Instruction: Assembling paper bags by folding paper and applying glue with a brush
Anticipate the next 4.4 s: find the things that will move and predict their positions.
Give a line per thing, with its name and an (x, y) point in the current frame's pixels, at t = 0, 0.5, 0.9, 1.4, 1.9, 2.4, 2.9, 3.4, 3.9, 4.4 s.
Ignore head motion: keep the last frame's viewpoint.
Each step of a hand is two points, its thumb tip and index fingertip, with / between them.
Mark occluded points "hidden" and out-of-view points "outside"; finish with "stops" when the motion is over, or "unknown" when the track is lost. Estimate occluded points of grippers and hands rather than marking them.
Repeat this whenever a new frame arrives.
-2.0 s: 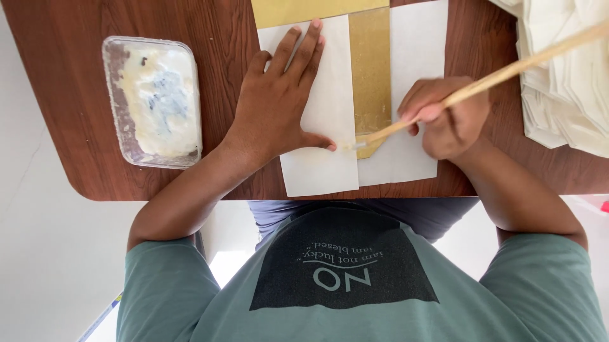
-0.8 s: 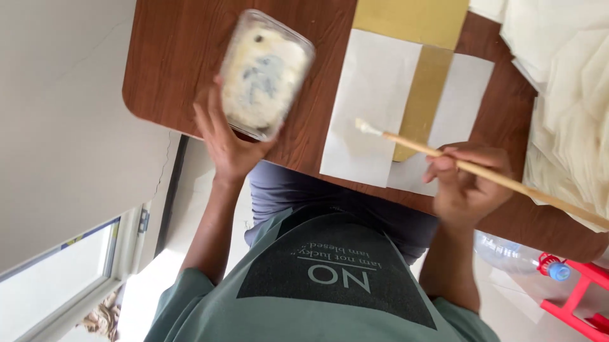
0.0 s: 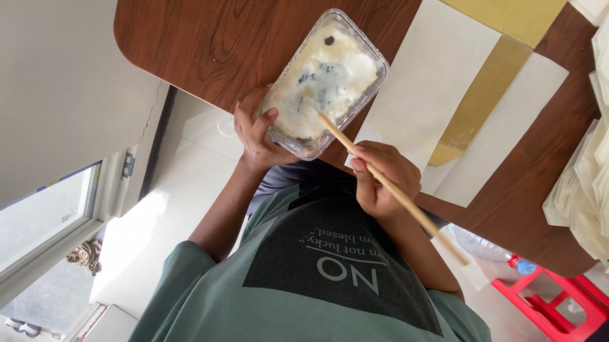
long wooden glue brush: (385, 182) (385, 179) (374, 186) (378, 210) (440, 204) (562, 152) (585, 226) (506, 255) (592, 196) (556, 255)
clear plastic tub of glue: (324, 85) (323, 86) (323, 86) (324, 86) (320, 81) (278, 22) stops
left hand: (322, 144)/(278, 114) (316, 140)/(280, 118) (319, 143)/(280, 118) (319, 141)/(280, 118) (321, 140)/(273, 115) (308, 104)/(223, 51) (447, 126)/(461, 81) (448, 132)/(460, 78) stops
right hand: (355, 157)/(357, 151) (353, 157)/(350, 150) (341, 157)/(340, 152) (342, 180)/(342, 170) (394, 175)/(393, 164) (570, 151)/(553, 152) (589, 224)/(560, 203) (485, 222)/(469, 202) (566, 175)/(534, 162) (524, 219)/(502, 198)

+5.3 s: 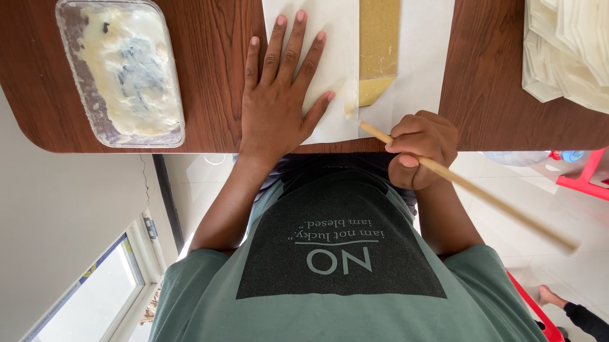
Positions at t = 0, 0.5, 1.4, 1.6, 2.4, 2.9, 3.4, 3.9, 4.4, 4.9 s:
long wooden glue brush: (461, 181) (442, 179) (485, 85) (486, 66) (464, 199) (484, 183) (485, 152) (434, 189) (495, 192) (483, 199)
left hand: (335, 88)/(323, 32) (336, 86)/(324, 31) (347, 95)/(324, 30) (346, 96)/(324, 32) (340, 89)/(325, 32) (339, 90)/(326, 33) (339, 90)/(327, 33) (331, 84)/(325, 32) stops
right hand: (408, 157)/(392, 143) (405, 150)/(394, 134) (428, 102)/(410, 111) (436, 74)/(414, 83) (422, 175)/(402, 155) (427, 163)/(406, 152) (427, 153)/(403, 150) (386, 171)/(376, 160) (470, 181)/(443, 168) (425, 180)/(404, 165)

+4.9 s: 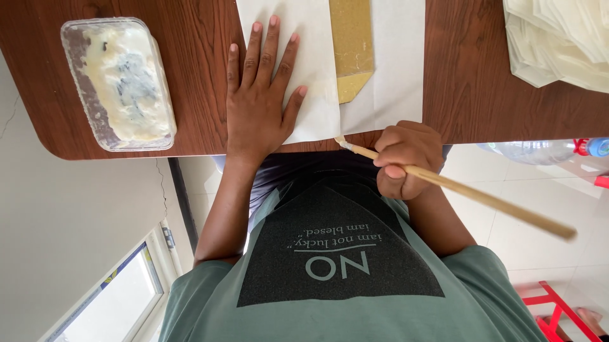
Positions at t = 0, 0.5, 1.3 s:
long wooden glue brush: (455, 186) (441, 188) (430, 123)
left hand: (307, 83)/(297, 34) (307, 83)/(297, 34) (294, 128)/(283, 78)
right hand: (393, 169)/(379, 157) (400, 166)/(383, 146) (379, 120)/(390, 115)

